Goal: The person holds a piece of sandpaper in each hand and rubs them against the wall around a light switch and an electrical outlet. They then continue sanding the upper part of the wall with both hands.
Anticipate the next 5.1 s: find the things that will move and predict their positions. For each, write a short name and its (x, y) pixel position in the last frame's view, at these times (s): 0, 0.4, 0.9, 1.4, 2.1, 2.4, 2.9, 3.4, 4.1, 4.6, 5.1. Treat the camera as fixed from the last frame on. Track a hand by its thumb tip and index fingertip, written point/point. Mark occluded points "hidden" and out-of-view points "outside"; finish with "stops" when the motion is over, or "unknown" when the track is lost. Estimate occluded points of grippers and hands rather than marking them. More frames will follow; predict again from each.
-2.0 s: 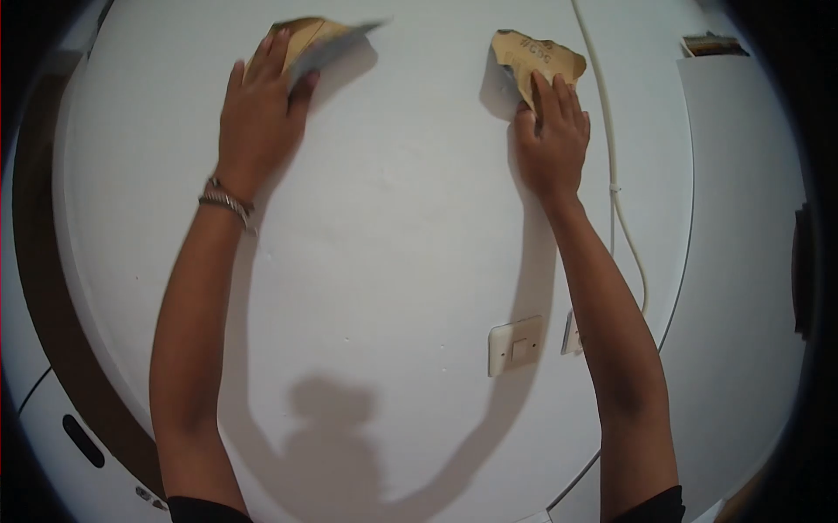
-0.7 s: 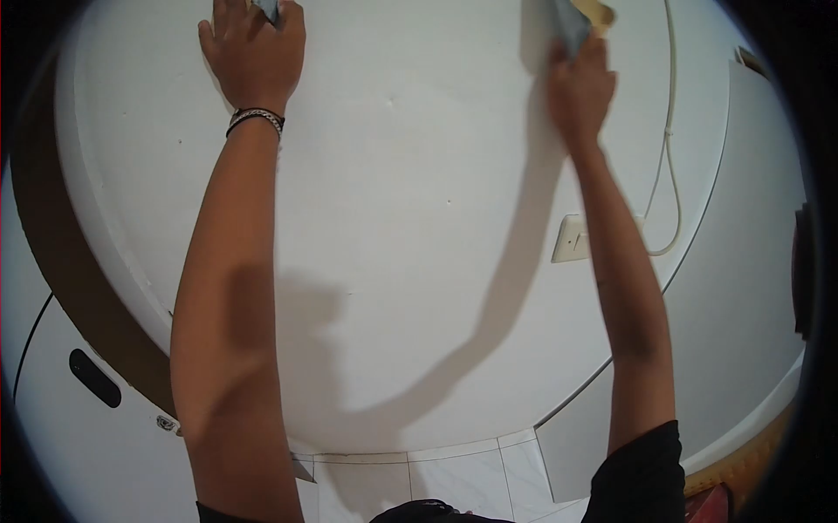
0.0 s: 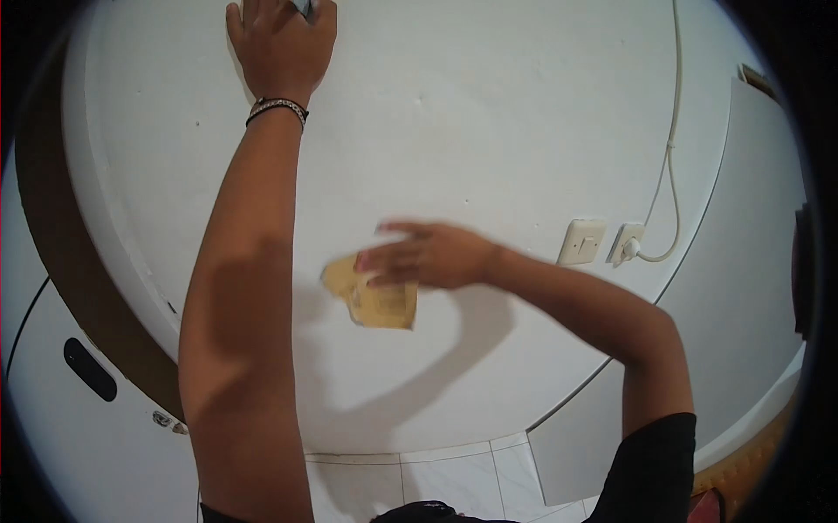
yellow and gray sandpaper piece: (304, 7) (303, 15) (293, 6) (296, 4) (303, 17) (304, 13) (296, 6) (298, 3) outside (216, 24) (212, 43)
yellow and gray sandpaper piece: (375, 288) (410, 245) (453, 213) (441, 187) (414, 41) (388, 91) (422, 38) (490, 21) (531, 8) (557, 2) (547, 11)
left hand: outside outside outside outside outside outside (301, 0)/outside outside (330, 14)/outside (256, 76)/(234, 78) (248, 94)/(228, 92)
right hand: (408, 255)/(368, 249) (452, 247)/(413, 245) (499, 208)/(460, 210) (493, 192)/(450, 186) (458, 97)/(432, 57) (450, 113)/(414, 85) (480, 76)/(456, 39) (509, 67)/(503, 27) (551, 17)/outside stops

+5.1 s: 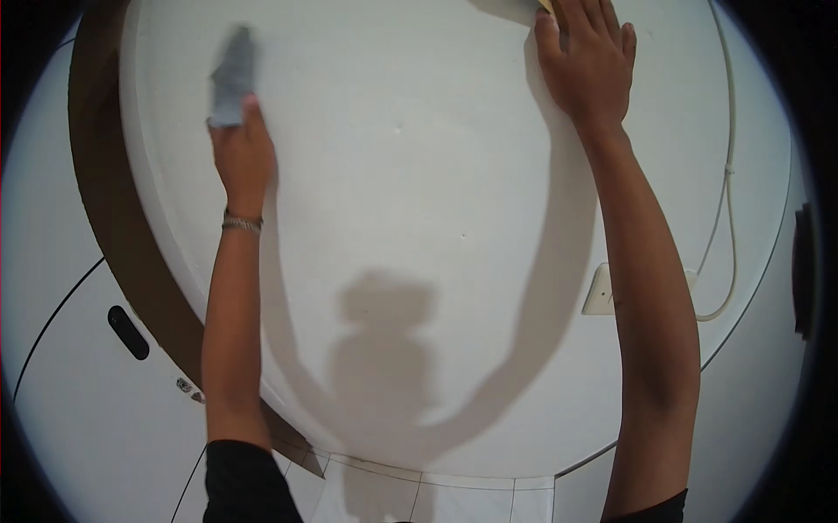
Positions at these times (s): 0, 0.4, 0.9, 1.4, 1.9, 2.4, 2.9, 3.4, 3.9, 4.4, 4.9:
yellow and gray sandpaper piece: (233, 78) (397, 208) (377, 241) (393, 275) (376, 279) (398, 330) (393, 323) (396, 311) (432, 274) (398, 208) (288, 119)
yellow and gray sandpaper piece: (547, 5) (546, 1) outside outside outside outside outside outside stops
left hand: (268, 122)/(255, 119) (360, 222)/(390, 201) (343, 245)/(370, 229) (362, 269)/(384, 254) (344, 277)/(365, 258) (367, 325)/(390, 314) (362, 320)/(382, 307) (367, 310)/(390, 297) (397, 267)/(422, 249) (366, 229)/(388, 201) (297, 151)/(270, 115)

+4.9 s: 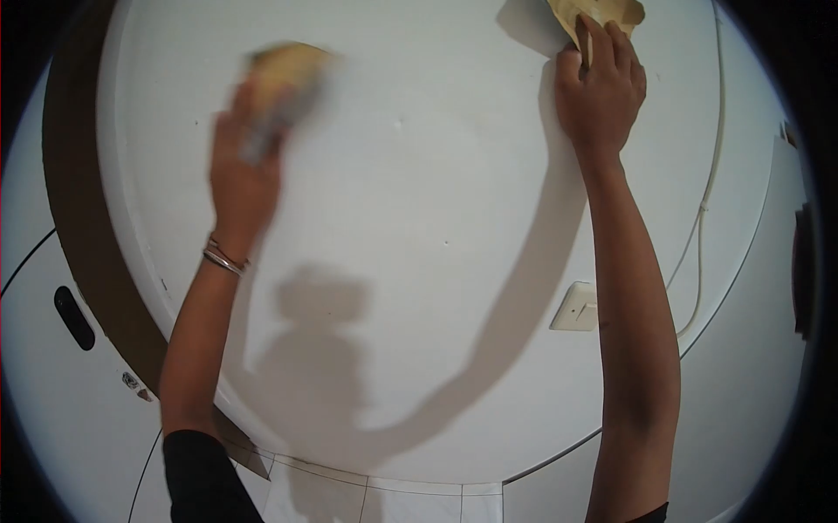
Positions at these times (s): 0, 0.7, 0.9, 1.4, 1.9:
yellow and gray sandpaper piece: (284, 92) (374, 186) (370, 170) (394, 192) (292, 133)
yellow and gray sandpaper piece: (594, 16) (595, 29) (586, 42) (585, 46) hidden
left hand: (286, 129)/(265, 84) (343, 203)/(366, 170) (342, 195)/(362, 165) (350, 196)/(386, 174) (312, 163)/(292, 121)
right hand: (578, 49)/(585, 14) (583, 56)/(597, 23) (583, 55)/(597, 24) (581, 49)/(605, 12) (566, 60)/(585, 26)

